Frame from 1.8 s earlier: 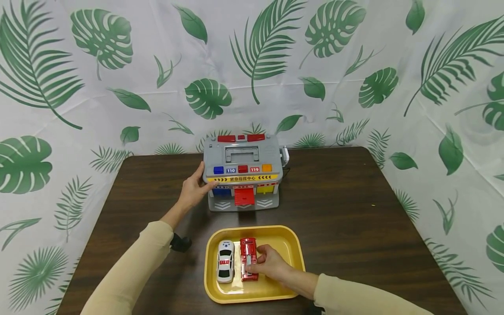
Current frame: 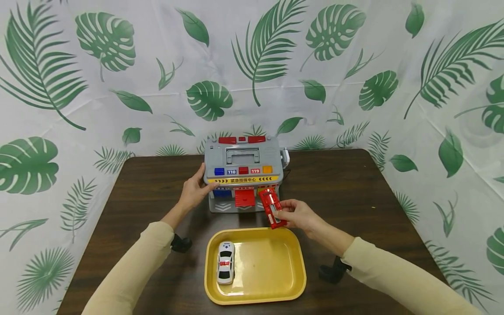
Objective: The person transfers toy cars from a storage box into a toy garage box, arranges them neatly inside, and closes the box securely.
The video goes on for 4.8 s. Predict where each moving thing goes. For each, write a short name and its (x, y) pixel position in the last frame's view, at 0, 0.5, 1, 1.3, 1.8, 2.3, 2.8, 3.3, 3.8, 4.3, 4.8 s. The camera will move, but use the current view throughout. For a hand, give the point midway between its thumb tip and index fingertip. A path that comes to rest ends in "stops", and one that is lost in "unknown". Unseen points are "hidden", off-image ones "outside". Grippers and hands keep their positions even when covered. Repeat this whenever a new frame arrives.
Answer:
red toy fire truck: (272, 207) (270, 208) (265, 209) (261, 210) (256, 215) (253, 215) (251, 214) (249, 213) (248, 212) stops
right hand: (279, 209) (275, 208) (269, 206) (266, 206) (259, 207) (255, 208) (254, 204) (255, 201) stops

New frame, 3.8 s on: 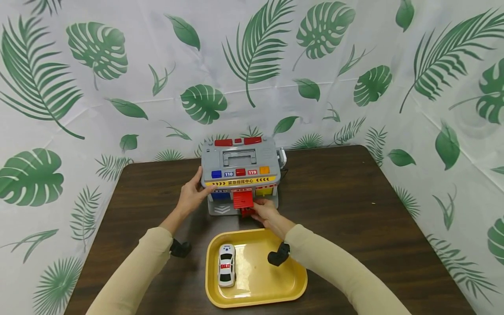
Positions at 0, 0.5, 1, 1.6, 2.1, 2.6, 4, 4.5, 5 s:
right hand: (254, 202) (252, 201) (252, 200) (253, 201) (253, 201) (251, 200) (254, 193) (261, 194) (266, 193)

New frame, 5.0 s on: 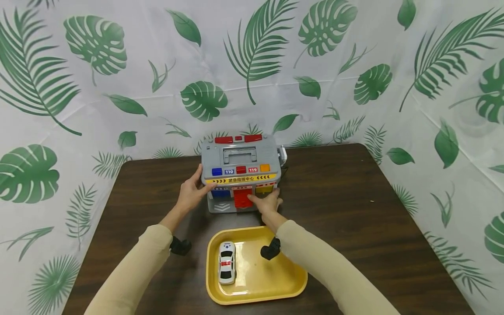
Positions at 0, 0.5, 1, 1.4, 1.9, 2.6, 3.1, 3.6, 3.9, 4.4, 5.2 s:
right hand: (267, 191) (265, 190) (264, 189) (265, 189) (265, 188) (265, 188) (266, 188) (272, 189) (275, 187) (260, 180) (227, 177)

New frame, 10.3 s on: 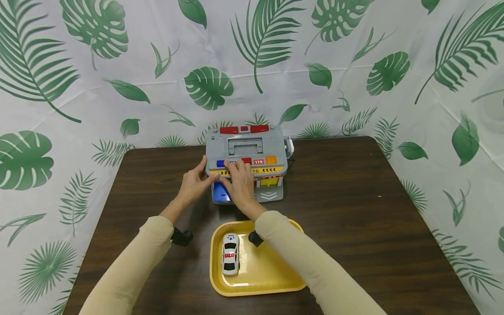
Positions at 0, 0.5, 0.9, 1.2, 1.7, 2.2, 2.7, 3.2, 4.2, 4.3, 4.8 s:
right hand: (224, 170) (224, 169) (224, 169) (225, 169) (226, 168) (229, 170) (234, 183) (236, 207) (239, 243) (239, 246) (238, 251)

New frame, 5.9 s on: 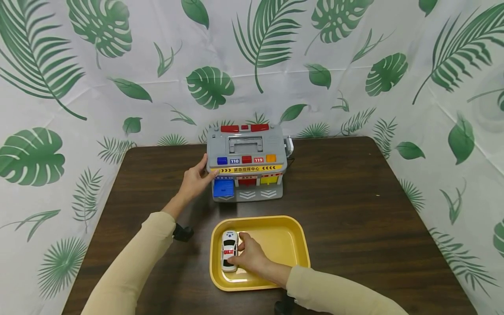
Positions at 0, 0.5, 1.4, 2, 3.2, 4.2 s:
white toy police car: (229, 251) (228, 250) (229, 249) (229, 249) (240, 218) (243, 198)
right hand: (236, 248) (235, 247) (234, 248) (233, 251) (247, 218) (248, 197)

